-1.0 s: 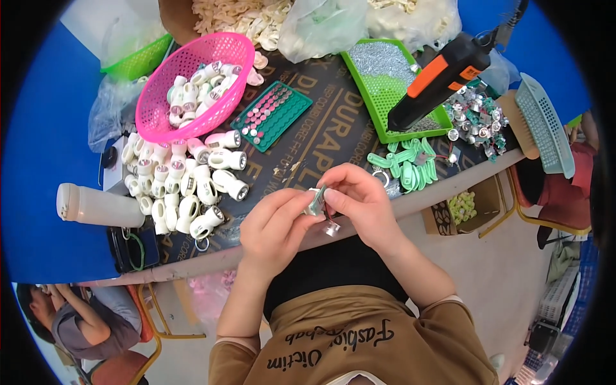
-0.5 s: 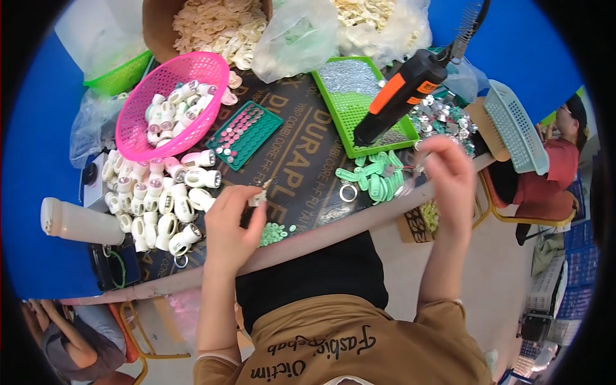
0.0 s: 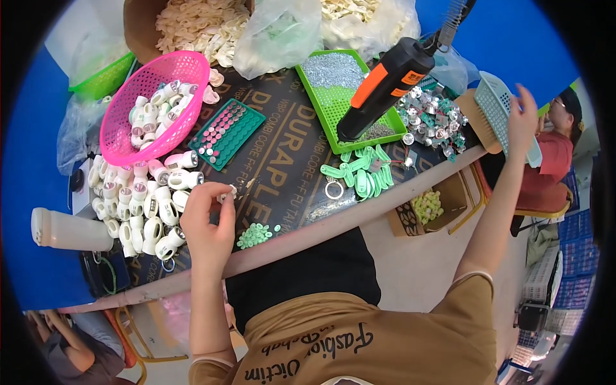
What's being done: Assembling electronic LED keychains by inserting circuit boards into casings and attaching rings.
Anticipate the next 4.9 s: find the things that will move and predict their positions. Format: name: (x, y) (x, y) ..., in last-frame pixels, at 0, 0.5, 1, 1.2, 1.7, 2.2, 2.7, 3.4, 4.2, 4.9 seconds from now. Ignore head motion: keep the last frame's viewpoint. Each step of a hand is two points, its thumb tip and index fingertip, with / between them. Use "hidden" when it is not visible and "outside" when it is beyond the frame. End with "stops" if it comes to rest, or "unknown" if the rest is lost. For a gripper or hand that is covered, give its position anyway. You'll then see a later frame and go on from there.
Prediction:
white plastic battery holder: (227, 194) (226, 196) (226, 194) (219, 194) (235, 214) (240, 215) (246, 219) (242, 224) (245, 256) (246, 258)
green circuit board with LED reflector: hidden (442, 119) (464, 88) (481, 119) (262, 213) (258, 218) (251, 229) (249, 227) (252, 262) (256, 262)
left hand: (229, 198)/(228, 192) (231, 197)/(230, 193) (227, 197)/(226, 191) (219, 196)/(219, 187) (233, 221)/(232, 203) (230, 228)/(237, 206) (237, 237)/(244, 212) (250, 237)/(225, 201) (255, 266)/(208, 256) (255, 272)/(208, 260)
right hand: (514, 96)/(518, 87) (444, 120)/(444, 113) (481, 87)/(476, 84) (486, 116)/(483, 113) (268, 217)/(260, 202) (271, 216)/(265, 202) (267, 221)/(258, 212) (267, 225)/(259, 214) (270, 258)/(250, 237) (271, 261)/(249, 238)

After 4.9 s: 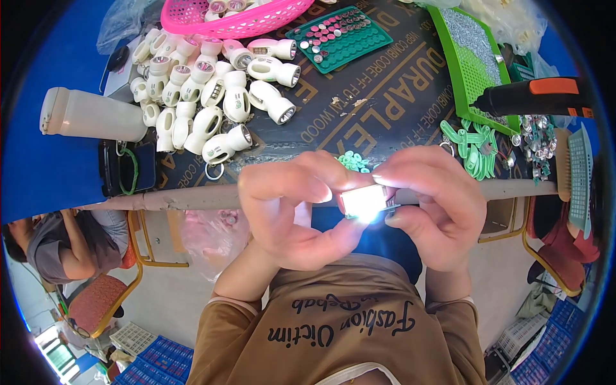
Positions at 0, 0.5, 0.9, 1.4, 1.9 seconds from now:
white plastic battery holder: (364, 200) (364, 201) (365, 197) (363, 195) (365, 153)
green circuit board with LED reflector: (377, 211) (378, 212) (375, 209) (376, 207) (373, 168)
left hand: (362, 222)/(316, 188) (362, 225)/(315, 189) (369, 217)/(319, 185) (361, 217)/(317, 182) (357, 177)/(316, 132)
right hand: (386, 212)/(384, 174) (385, 213)/(384, 174) (388, 210)/(385, 176) (386, 212)/(383, 172) (426, 168)/(418, 142)

